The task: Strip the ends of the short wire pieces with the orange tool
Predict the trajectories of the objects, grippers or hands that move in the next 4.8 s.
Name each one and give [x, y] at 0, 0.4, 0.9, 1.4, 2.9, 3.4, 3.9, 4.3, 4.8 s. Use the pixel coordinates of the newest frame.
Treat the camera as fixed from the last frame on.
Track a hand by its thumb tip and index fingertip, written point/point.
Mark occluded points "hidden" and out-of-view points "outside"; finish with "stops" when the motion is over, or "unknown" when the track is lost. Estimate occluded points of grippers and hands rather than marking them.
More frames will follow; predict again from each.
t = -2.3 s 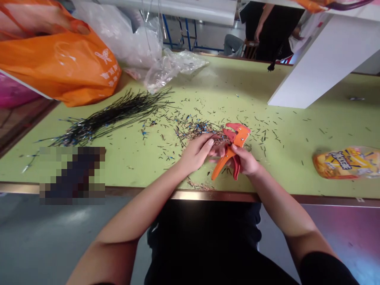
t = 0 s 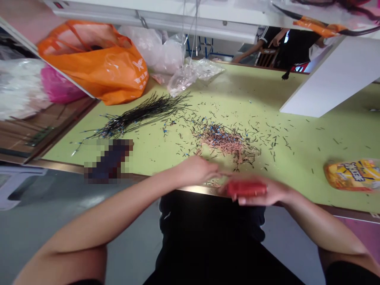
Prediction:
orange and red wire stripper: [246, 189] [243, 138] [238, 145] [237, 146] [236, 146] [237, 142] [238, 137] [238, 133] [230, 136]
short black wire pieces: [223, 174] [216, 128] [223, 136] [222, 136] [218, 132] hidden hidden hidden [219, 126]
left hand: [221, 173]/[211, 176] [213, 128]/[215, 133] [216, 138]/[220, 140] [218, 139]/[220, 141] [218, 135]/[225, 142] [214, 130]/[221, 138] [206, 128]/[210, 130] [213, 121]/[218, 124] [213, 127]/[217, 128]
right hand: [239, 204]/[231, 198] [236, 136]/[235, 146] [237, 144]/[235, 158] [235, 141]/[231, 156] [236, 159]/[234, 158] unknown

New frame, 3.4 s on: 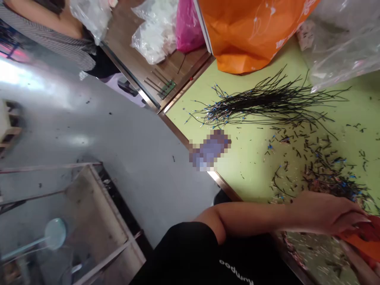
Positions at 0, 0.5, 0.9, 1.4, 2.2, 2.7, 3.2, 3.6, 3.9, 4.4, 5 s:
short black wire pieces: hidden hidden hidden outside outside outside [378, 226] outside outside outside outside
left hand: [367, 228]/[365, 239] [361, 222]/[353, 213] outside [370, 221]/[368, 217] [369, 224]/[366, 220] [371, 227]/[362, 219] [367, 216]/[361, 210] [376, 238]/[368, 227] [379, 263]/[372, 252] outside/[376, 261] outside/[369, 267]

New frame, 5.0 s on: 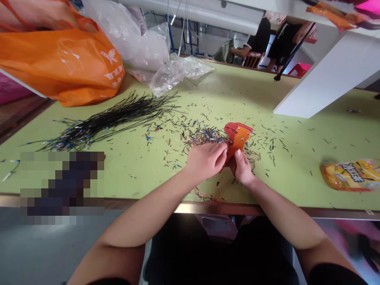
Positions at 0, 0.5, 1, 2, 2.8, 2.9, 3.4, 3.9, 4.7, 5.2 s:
orange and red wire stripper: [238, 141] [237, 140] [238, 141] [234, 143] [234, 143] [234, 143] [232, 143] [267, 130] [240, 140] [242, 140]
short black wire pieces: [229, 144] [228, 143] [214, 130] [218, 134] [218, 135] [218, 135] [214, 133] [206, 127] [228, 142] [231, 144]
left hand: [223, 150]/[223, 152] [223, 149]/[223, 152] [209, 131]/[213, 134] [212, 136]/[212, 137] [212, 137]/[213, 139] [211, 137]/[212, 139] [210, 134]/[210, 136] [200, 125]/[201, 126] [222, 146]/[223, 147] [224, 149]/[225, 151]
right hand: [235, 150]/[225, 153] [236, 149]/[228, 164] [249, 140]/[232, 159] [241, 146]/[228, 161] [238, 147]/[230, 161] [236, 148]/[232, 162] [231, 149]/[231, 163] [261, 134]/[251, 140] [237, 151]/[227, 152] [239, 150]/[228, 150]

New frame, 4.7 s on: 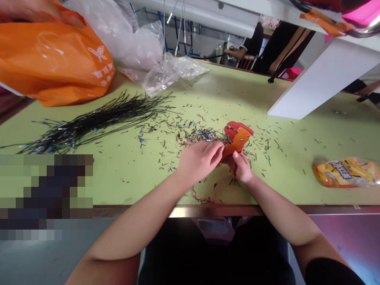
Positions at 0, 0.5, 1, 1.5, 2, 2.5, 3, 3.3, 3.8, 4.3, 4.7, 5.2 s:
short black wire pieces: [226, 143] [228, 145] [229, 147] [228, 146] [215, 133] [216, 134] [213, 135] [211, 136] [214, 135] [227, 145] [229, 148] [229, 147]
left hand: [220, 147]/[220, 148] [222, 150]/[222, 152] [223, 151]/[223, 153] [223, 151]/[222, 152] [209, 135]/[211, 136] [209, 136]/[211, 136] [208, 136]/[211, 136] [207, 135]/[209, 138] [209, 136]/[209, 137] [220, 148]/[220, 150] [224, 152]/[223, 154] [223, 151]/[222, 155]
right hand: [234, 152]/[224, 153] [236, 151]/[225, 151] [235, 151]/[226, 157] [234, 149]/[229, 164] [244, 145]/[225, 164] [241, 148]/[224, 164] [233, 151]/[229, 167] [234, 153]/[226, 167] [239, 150]/[227, 150] [234, 153]/[223, 154] [234, 152]/[225, 154] [233, 152]/[224, 157]

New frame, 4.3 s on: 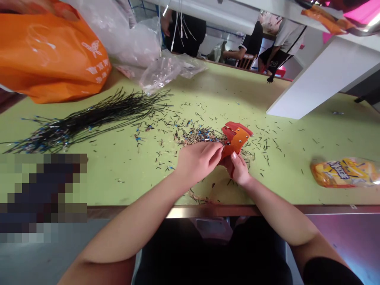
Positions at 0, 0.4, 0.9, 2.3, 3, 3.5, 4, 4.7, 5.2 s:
orange and red wire stripper: [236, 140] [238, 141] [237, 140] [229, 145] [229, 143] [233, 140] [235, 140] [238, 141] [234, 142]
short black wire pieces: [226, 144] [227, 148] [228, 147] [214, 134] [210, 134] [216, 137] [225, 144] [228, 149] [221, 143]
left hand: [219, 148]/[219, 149] [222, 151]/[221, 154] [222, 151]/[221, 154] [207, 135]/[211, 137] [205, 134]/[205, 140] [211, 139]/[211, 141] [218, 148]/[217, 152] [222, 152]/[220, 157] [216, 145]/[216, 148]
right hand: [232, 152]/[222, 154] [232, 152]/[223, 154] [232, 151]/[223, 157] [236, 151]/[223, 166] [232, 149]/[225, 164] [231, 151]/[220, 152] [232, 152]/[219, 151] [231, 152]/[219, 157] unknown

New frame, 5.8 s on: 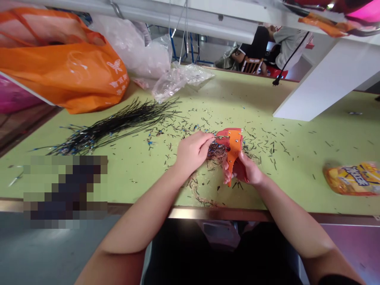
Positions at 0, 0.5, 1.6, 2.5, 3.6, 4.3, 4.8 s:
orange and red wire stripper: [233, 147] [231, 148] [235, 148] [239, 142] [233, 153] [234, 153] [236, 155]
right hand: [240, 151]/[226, 169] [236, 151]/[226, 168] [241, 160]/[231, 175] [232, 150]/[229, 147] [227, 165]/[226, 170] [225, 161]/[228, 172] [226, 159]/[227, 173]

